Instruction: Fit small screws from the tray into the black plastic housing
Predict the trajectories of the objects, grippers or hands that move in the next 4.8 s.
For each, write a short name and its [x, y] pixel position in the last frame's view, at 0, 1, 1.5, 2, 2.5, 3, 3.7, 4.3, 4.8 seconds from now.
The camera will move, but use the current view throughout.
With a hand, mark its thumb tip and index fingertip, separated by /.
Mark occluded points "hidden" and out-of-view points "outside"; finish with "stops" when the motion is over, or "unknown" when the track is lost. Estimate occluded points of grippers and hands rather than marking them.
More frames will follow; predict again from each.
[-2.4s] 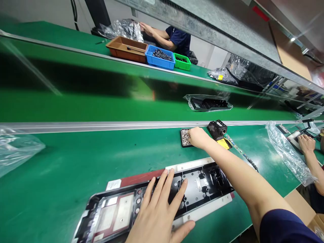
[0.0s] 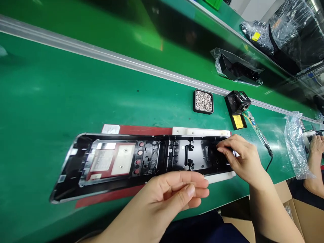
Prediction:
small silver screw: hidden hidden hidden [195, 188] [195, 174] [195, 148] stops
left hand: [204, 181]/[201, 183] [197, 180]/[201, 181] [206, 183]/[207, 179] [202, 183]/[206, 179] [196, 170]/[200, 177] [185, 166]/[194, 158] [180, 171]/[191, 169] [186, 180]/[197, 171] [205, 199]/[212, 204]
right hand: [220, 146]/[219, 149] [225, 152]/[223, 151] [201, 192]/[193, 186] [205, 187]/[197, 189] [202, 171]/[198, 174] [200, 147]/[195, 150] [205, 168]/[200, 170] [195, 191]/[192, 197] [202, 167]/[201, 171]

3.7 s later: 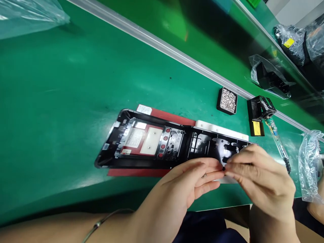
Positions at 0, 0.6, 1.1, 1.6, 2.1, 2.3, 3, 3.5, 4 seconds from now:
small bunch of silver screws: [205, 175] hidden hidden hidden hidden [209, 193] hidden hidden hidden
left hand: [219, 163]/[213, 163] [220, 172]/[216, 166] [224, 196]/[227, 201] [225, 196]/[228, 200] [221, 176]/[224, 174] [216, 173]/[222, 179] [218, 182]/[213, 179] [215, 179]/[214, 180] [213, 183]/[212, 181]
right hand: [228, 166]/[224, 167] [216, 186]/[213, 191] [222, 164]/[221, 167] [217, 161]/[214, 161] [221, 166]/[221, 160] [225, 191]/[223, 191] [219, 204]/[207, 201] [243, 165]/[240, 163] [237, 162]/[234, 162]

